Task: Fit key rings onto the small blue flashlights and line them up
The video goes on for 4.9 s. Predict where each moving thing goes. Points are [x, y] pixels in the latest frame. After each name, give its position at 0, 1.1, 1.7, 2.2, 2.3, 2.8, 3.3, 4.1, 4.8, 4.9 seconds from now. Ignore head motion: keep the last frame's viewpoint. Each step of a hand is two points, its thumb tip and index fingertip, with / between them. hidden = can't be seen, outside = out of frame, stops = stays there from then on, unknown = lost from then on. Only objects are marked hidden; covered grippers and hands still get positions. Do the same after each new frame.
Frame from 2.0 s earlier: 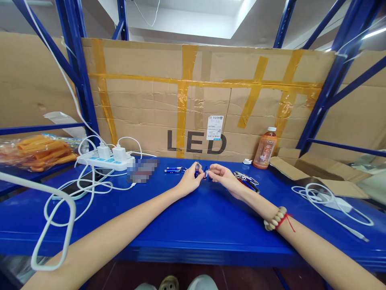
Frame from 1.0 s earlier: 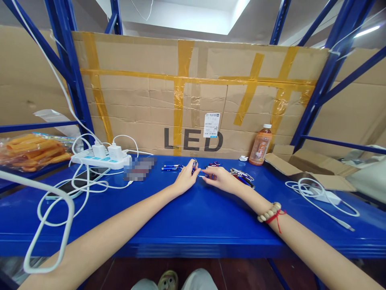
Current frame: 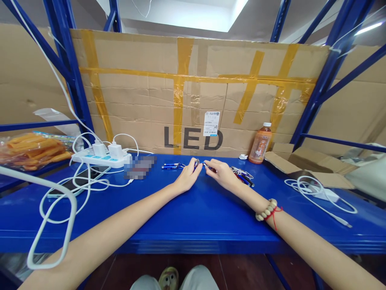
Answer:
small blue flashlight: [195, 166] [193, 169] [168, 172] stops
metal key ring clip: [202, 164] [202, 171] [192, 170] [183, 168] stops
small silver flashlight: hidden hidden hidden hidden hidden [212, 171] [206, 166] [200, 165] stops
left hand: [202, 165]/[199, 168] [197, 169]/[200, 168] [180, 168]/[184, 171] [193, 171]/[195, 169] [200, 175]/[202, 175] [199, 176]/[201, 177] [206, 169]/[203, 167] [202, 167]/[200, 171] [203, 169]/[203, 171] [203, 168]/[203, 172]
right hand: [206, 168]/[204, 171] [207, 170]/[200, 169] [210, 170]/[205, 166] [228, 161]/[223, 158] [231, 161]/[225, 157] [207, 175]/[207, 169] [207, 174]/[204, 161] [208, 175]/[206, 171] [208, 168]/[207, 168] [208, 166]/[206, 165]

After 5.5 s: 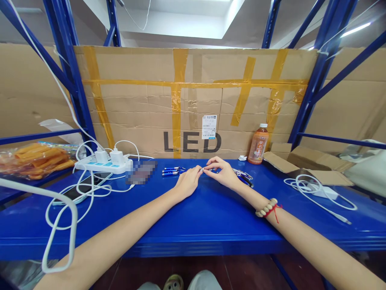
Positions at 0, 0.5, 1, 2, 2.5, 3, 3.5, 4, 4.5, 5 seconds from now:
right hand: [205, 170]/[203, 170] [204, 170]/[203, 171] [210, 170]/[209, 170] [210, 166]/[208, 167] [203, 170]/[203, 172] [214, 171]/[213, 165] [232, 163]/[228, 161] [223, 172]/[222, 173] [216, 166]/[217, 167] [204, 171]/[202, 173]

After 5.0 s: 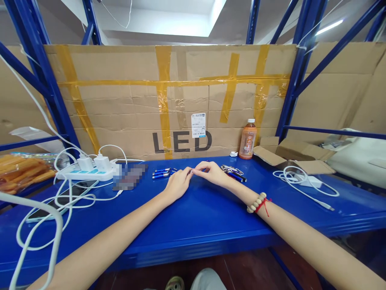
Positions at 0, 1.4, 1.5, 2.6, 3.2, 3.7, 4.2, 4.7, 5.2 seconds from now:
left hand: [193, 173]/[193, 176] [192, 172]/[192, 174] [192, 172]/[192, 173] [193, 170]/[199, 169] [196, 176]/[197, 178] [194, 175]/[197, 176] [193, 171]/[196, 172] [193, 171]/[194, 170] [190, 168]/[188, 176]
right hand: [193, 170]/[192, 174] [224, 172]/[224, 170] [222, 167]/[221, 166] [195, 170]/[193, 166] [198, 177]/[199, 177] [196, 175]/[198, 176] [201, 162]/[198, 163] [239, 170]/[243, 167] [233, 163]/[237, 163]

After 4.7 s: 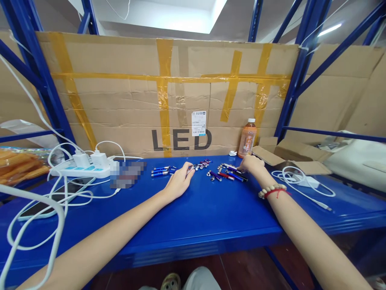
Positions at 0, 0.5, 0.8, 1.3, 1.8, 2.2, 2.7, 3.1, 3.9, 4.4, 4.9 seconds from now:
small silver flashlight: [191, 168] [187, 166] [184, 164] [183, 167] [184, 168] [181, 167] [182, 168] [186, 167] [185, 167] [176, 174] [155, 179]
metal key ring clip: hidden [236, 163] [206, 159] [192, 170] [193, 179] [189, 173] [191, 173] [195, 158] [191, 163] [185, 174] hidden
left hand: [194, 169]/[195, 169] [191, 167]/[188, 175] [187, 163]/[187, 175] [190, 167]/[187, 171] [193, 169]/[189, 173] [188, 169]/[186, 171] [188, 169]/[187, 171] [191, 166]/[190, 175] [188, 167]/[191, 167] [182, 172]/[182, 173] [171, 173]/[174, 172]
right hand: [239, 170]/[242, 166] [233, 162]/[237, 162] [208, 157]/[206, 158] [195, 168]/[190, 166] [194, 171]/[190, 169] [191, 176]/[187, 171] [192, 176]/[191, 178] [198, 161]/[193, 160] [194, 168]/[188, 164] [206, 162]/[202, 160] [211, 170]/[214, 171]

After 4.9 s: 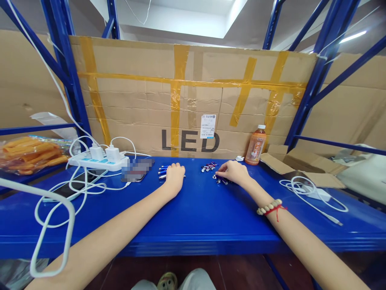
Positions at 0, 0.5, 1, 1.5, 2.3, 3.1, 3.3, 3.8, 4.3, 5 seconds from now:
small blue flashlight: [218, 176] [211, 165] [195, 172] [196, 174] [200, 171] stops
left hand: [178, 172]/[181, 172] [202, 175]/[198, 168] [197, 173]/[196, 174] [200, 174]/[198, 173] [202, 173]/[201, 174] [201, 172]/[200, 173] [200, 172]/[199, 174] [201, 173]/[200, 172] [201, 172]/[200, 171] [203, 172]/[202, 173]
right hand: [218, 172]/[220, 173] [208, 167]/[207, 165] [213, 162]/[210, 161] [223, 172]/[223, 171] [222, 172]/[223, 173] [203, 168]/[200, 168] [202, 169]/[199, 171] [206, 163]/[204, 170] [231, 169]/[229, 168] [225, 173]/[227, 174]

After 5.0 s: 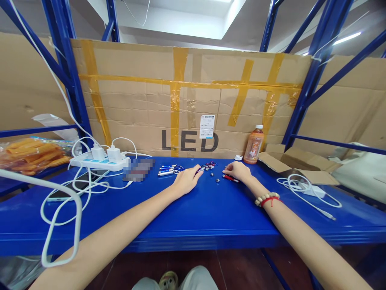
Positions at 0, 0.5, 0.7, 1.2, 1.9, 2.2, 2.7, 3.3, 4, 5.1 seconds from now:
right hand: [224, 172]/[226, 173] [202, 168]/[201, 168] [202, 169]/[200, 170] [225, 167]/[223, 167] [227, 173]/[229, 170] [227, 172]/[228, 172] [223, 171]/[223, 173] [202, 169]/[201, 169] [211, 176]/[208, 175] [205, 165]/[201, 163]

